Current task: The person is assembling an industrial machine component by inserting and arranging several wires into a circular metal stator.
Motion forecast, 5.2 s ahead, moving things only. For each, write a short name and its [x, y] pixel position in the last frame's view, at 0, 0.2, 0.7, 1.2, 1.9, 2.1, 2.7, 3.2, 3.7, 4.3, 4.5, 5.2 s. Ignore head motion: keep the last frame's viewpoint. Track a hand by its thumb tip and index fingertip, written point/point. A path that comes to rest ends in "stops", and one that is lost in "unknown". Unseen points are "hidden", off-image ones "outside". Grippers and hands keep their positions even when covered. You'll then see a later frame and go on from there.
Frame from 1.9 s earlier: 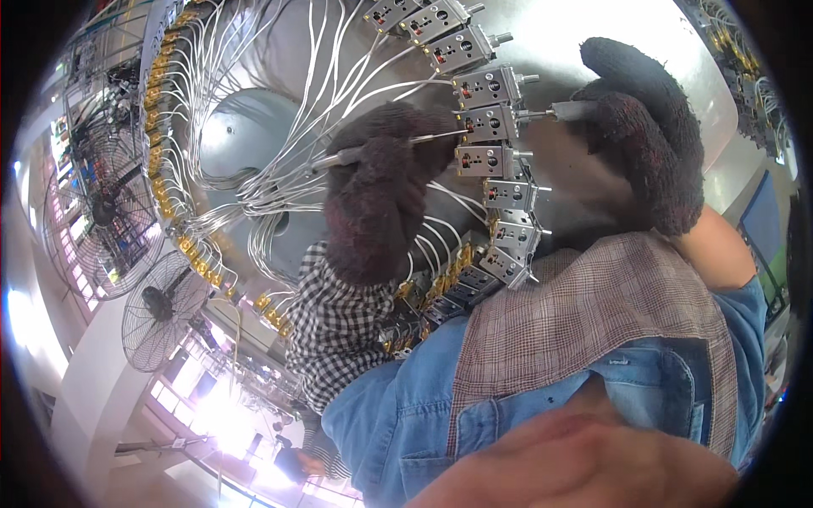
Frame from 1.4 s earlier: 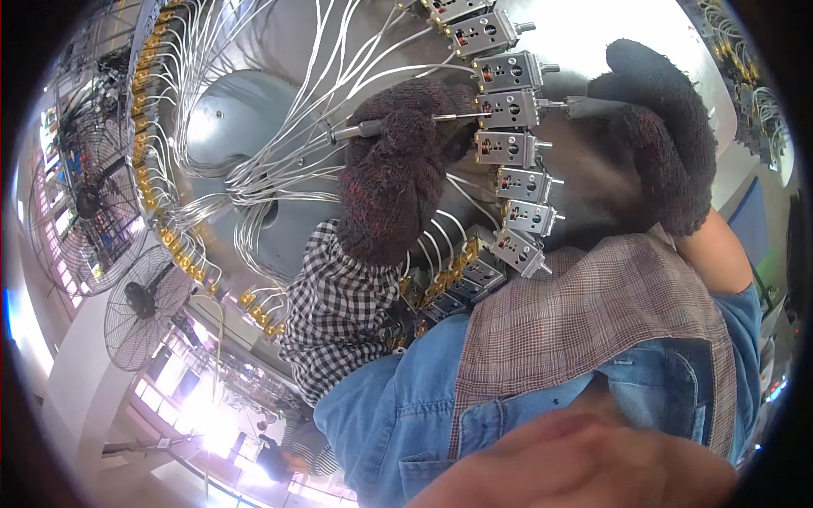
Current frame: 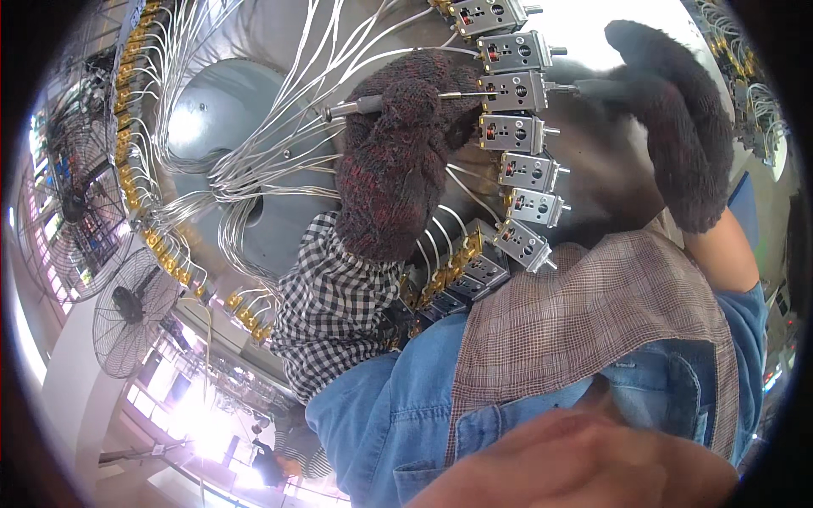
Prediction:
grey screwdriver with metal end cap: [394, 102] [392, 103] [395, 101] [395, 100] [399, 100] [399, 101] [397, 104] [376, 57] [175, 117] [202, 230] [219, 209] [196, 116]
grey-handled screwdriver: [594, 89] [591, 93] [588, 94] [592, 90] [592, 91] [592, 91] [603, 91] [560, 18] hidden hidden hidden hidden
metal thermostat with wire: [513, 91] [509, 92] [510, 95] [511, 91] [513, 94] [513, 93] [517, 93] [430, 10] stops
bundle of wired thermostats: hidden hidden hidden hidden hidden hidden hidden hidden [391, 347] [362, 305] [392, 269] [448, 296]
left hand: [412, 104]/[434, 60] [415, 99]/[437, 60] [415, 97]/[434, 59] [406, 98]/[430, 56] [410, 95]/[429, 60] [412, 98]/[434, 59] [411, 95]/[439, 61] [416, 56]/[424, 19] [236, 89]/[238, 59] [246, 211]/[241, 198] [264, 198]/[243, 180] [239, 71]/[230, 39]
right hand: [641, 91]/[621, 51] [647, 82]/[615, 48] [640, 69]/[609, 49] [644, 88]/[620, 37] [653, 66]/[617, 37] [646, 67]/[614, 37] [637, 111]/[633, 45] [575, 60]/outside outside outside outside unknown

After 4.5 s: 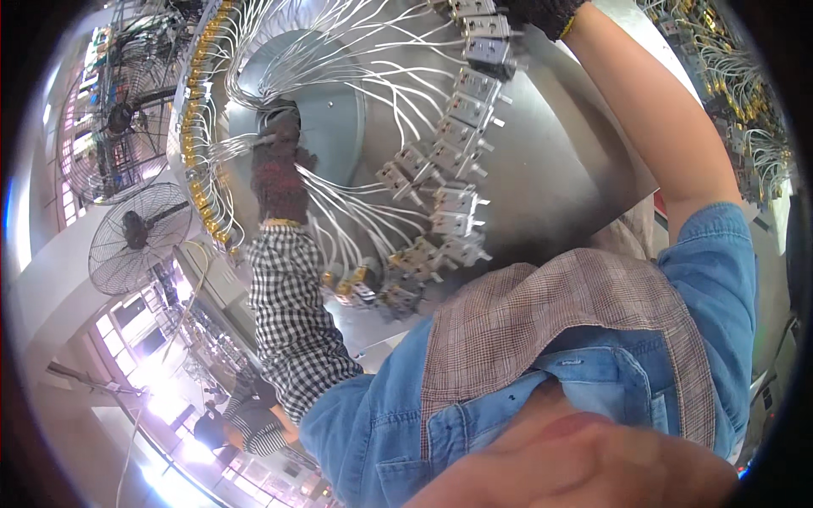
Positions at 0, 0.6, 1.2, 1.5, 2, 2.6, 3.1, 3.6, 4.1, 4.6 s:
grey screwdriver with metal end cap: [260, 141] [287, 42] [389, 2] [391, 7] [386, 2] stops
metal thermostat with wire: [462, 24] [462, 24] outside stops
bundle of wired thermostats: [387, 235] [426, 236] [426, 236] hidden hidden hidden hidden hidden hidden hidden
left hand: [300, 144]/[287, 126] [326, 23]/[325, 4] outside [433, 4]/outside outside outside outside outside outside outside

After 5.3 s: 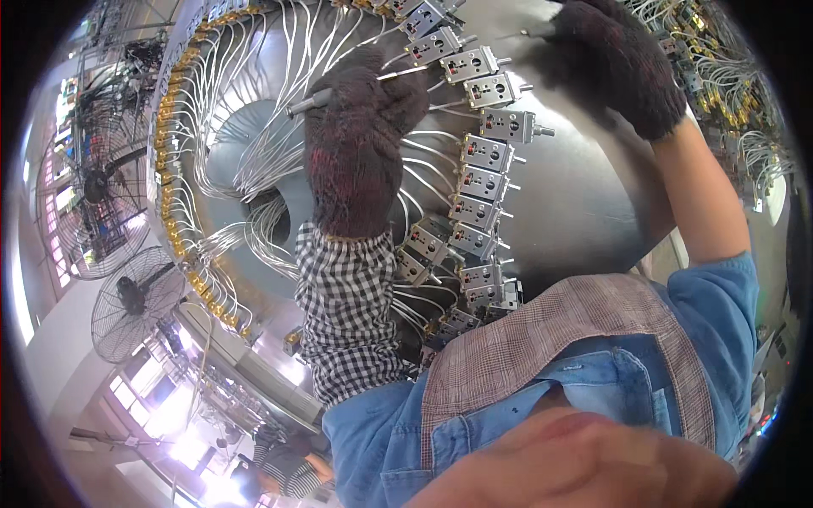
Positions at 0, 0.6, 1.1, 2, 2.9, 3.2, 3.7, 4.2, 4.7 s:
grey screwdriver with metal end cap: [343, 91] [380, 79] [385, 78] [382, 77] [386, 74] [388, 77] [402, 96] [405, 92] [409, 91]
grey-handled screwdriver: [541, 30] [534, 48] [538, 43] [535, 44] [535, 41] [536, 43] [560, 70] stops
left hand: [366, 79]/[379, 57] [402, 67]/[407, 45] [408, 70]/[411, 46] [431, 79]/[413, 48] [437, 71]/[420, 42] [397, 68]/[412, 47] [418, 84]/[428, 65] [418, 75]/[426, 60] [424, 74]/[434, 61]
right hand: [573, 11]/outside [551, 55]/[551, 33] [588, 54]/[550, 12] [556, 15]/[532, 18] [561, 27]/[530, 28] [573, 26]/[540, 6] [570, 91]/[580, 56] [574, 98]/[561, 45] [577, 114]/[559, 56]

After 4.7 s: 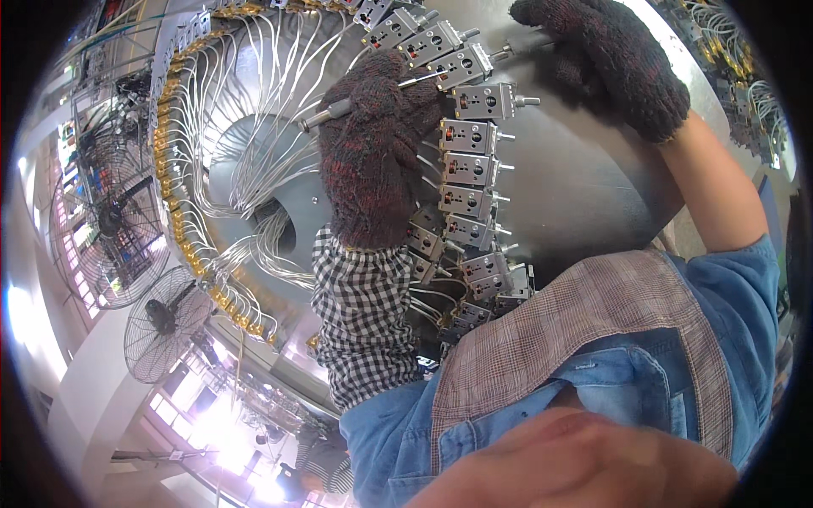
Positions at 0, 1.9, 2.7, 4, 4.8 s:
grey screwdriver with metal end cap: [365, 100] [353, 111] [377, 122] [386, 104] [388, 100]
grey-handled screwdriver: [526, 46] [550, 31] [596, 85] [563, 94] [559, 90]
left hand: [372, 80]/[389, 61] [360, 89]/[385, 65] [392, 106]/[418, 88] [399, 92]/[419, 69] [404, 84]/[422, 66]
right hand: [554, 89]/[520, 27] [561, 34]/outside [632, 83]/[598, 49] [604, 92]/[579, 56] [592, 108]/[574, 62]

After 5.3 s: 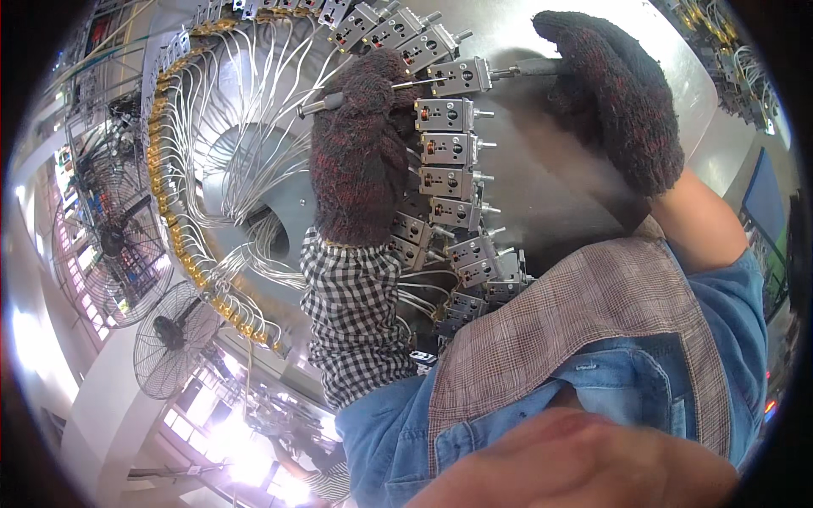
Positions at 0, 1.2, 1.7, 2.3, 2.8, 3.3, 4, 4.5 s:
grey screwdriver with metal end cap: [361, 95] [362, 91] [360, 94] [342, 128] [340, 125] [337, 118] stops
grey-handled screwdriver: [537, 67] [541, 67] [542, 70] [522, 111] [517, 114] stops
left hand: [365, 75]/[394, 60] [373, 73]/[396, 55] [365, 80]/[391, 58] [347, 112]/[374, 89] [345, 112]/[372, 87] [348, 108]/[374, 86] [368, 112]/[374, 85] [355, 120]/[358, 87]
right hand: [581, 56]/[552, 20] [577, 47]/[550, 31] [596, 51]/[562, 27] [559, 103]/[540, 71] [552, 120]/[532, 84] [553, 110]/[535, 74] [542, 131]/[519, 76] [545, 115]/[527, 75]

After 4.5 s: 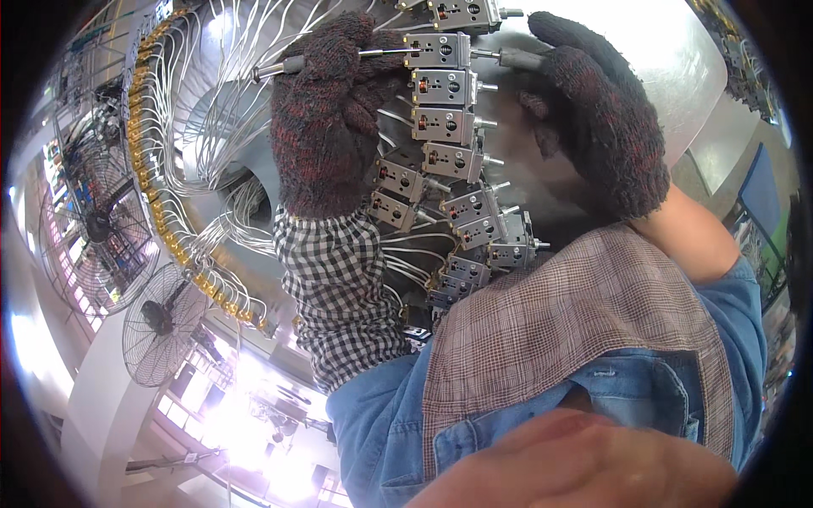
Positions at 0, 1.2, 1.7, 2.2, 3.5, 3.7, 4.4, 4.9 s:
grey screwdriver with metal end cap: [324, 60] [326, 61] [319, 63] [323, 107] [337, 97] [328, 99] [328, 99] [332, 94]
grey-handled screwdriver: [520, 58] [516, 58] [512, 60] [530, 95] [520, 90] stops
left hand: [344, 58]/[349, 29] [371, 64]/[353, 28] [341, 52]/[358, 31] [329, 89]/[355, 66] [358, 87]/[357, 65] [341, 87]/[348, 65] [344, 85]/[354, 57] [341, 80]/[356, 58]
right hand: [556, 62]/[534, 26] [539, 123]/[530, 43] [555, 52]/[519, 31] [563, 105]/[543, 63] [554, 130]/[538, 64] [554, 121]/[530, 67] [543, 150]/[535, 87] [544, 146]/[530, 93]

